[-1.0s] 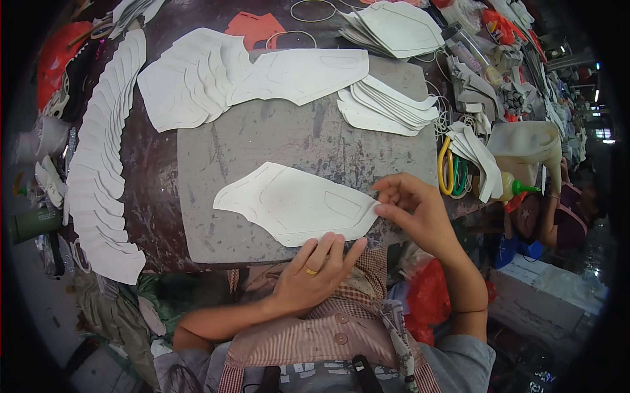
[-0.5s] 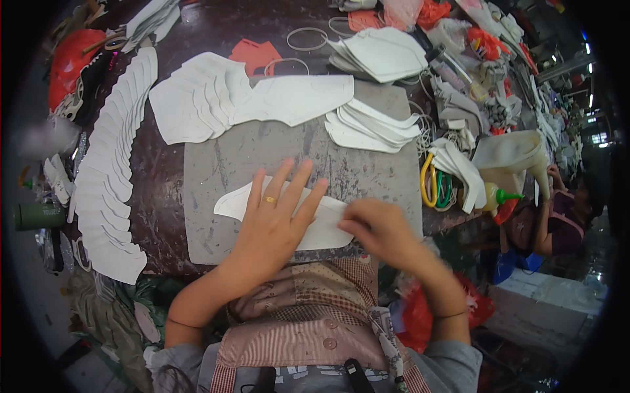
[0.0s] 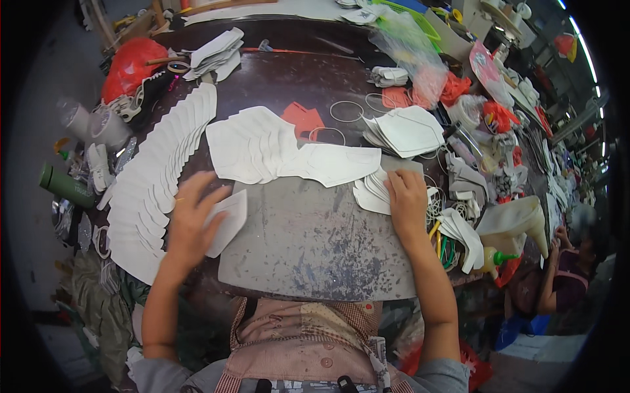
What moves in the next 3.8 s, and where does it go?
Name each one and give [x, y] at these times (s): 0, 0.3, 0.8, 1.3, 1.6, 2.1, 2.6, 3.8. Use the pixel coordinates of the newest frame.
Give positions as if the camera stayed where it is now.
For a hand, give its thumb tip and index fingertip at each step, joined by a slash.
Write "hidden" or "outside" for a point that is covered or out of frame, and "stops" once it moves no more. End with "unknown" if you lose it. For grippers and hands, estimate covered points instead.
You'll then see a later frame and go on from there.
white shoe upper panel: [333, 164] [336, 170] [311, 261] [307, 258] [304, 259] [306, 258] [308, 261] [318, 263]
narrow white strip: hidden [427, 219] [407, 263] [315, 291] [314, 291] [322, 292] [331, 293] hidden
left hand: [220, 213]/[224, 188] [326, 188]/[333, 166] [297, 302]/[308, 287] [289, 306]/[282, 287] [286, 312]/[280, 302] [311, 327]/[305, 299] [305, 321]/[312, 293] [340, 268]/[348, 235]
right hand: [388, 183]/[391, 175] [423, 224]/[425, 218] [406, 255]/[401, 253] [313, 288]/[318, 286] [314, 288]/[321, 286] [323, 287]/[330, 279] [353, 291]/[359, 287] [366, 274]/[367, 270]

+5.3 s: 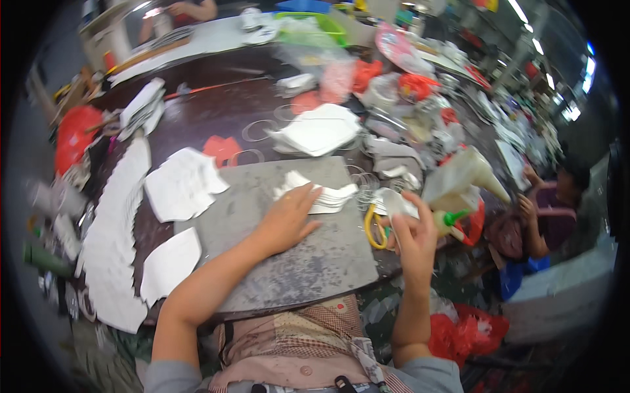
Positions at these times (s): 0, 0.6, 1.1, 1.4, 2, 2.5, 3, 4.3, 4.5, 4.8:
white shoe upper panel: [170, 193] [171, 194] [201, 242] [269, 267] [256, 262] [261, 261] [264, 265] [266, 265] [266, 263] [239, 279]
narrow white strip: [399, 208] [321, 250] [387, 267] [330, 274] [277, 291] [279, 292] [290, 291] hidden hidden hidden
left hand: [321, 222]/[321, 191] [166, 192]/[145, 189] [171, 218]/[187, 199] [267, 258]/[286, 244] [241, 304]/[233, 283] [281, 327]/[265, 299] [277, 324]/[271, 296] [319, 311]/[313, 283] [287, 261]/[285, 239] [227, 283]/[224, 272]
right hand: [397, 216]/[400, 199] [318, 246]/[316, 241] [387, 261]/[383, 252] [329, 274]/[331, 274] [267, 287]/[275, 290] [269, 286]/[277, 290] [308, 288]/[312, 284] [331, 262]/[336, 255] [321, 264]/[326, 261] [365, 232]/[367, 234]

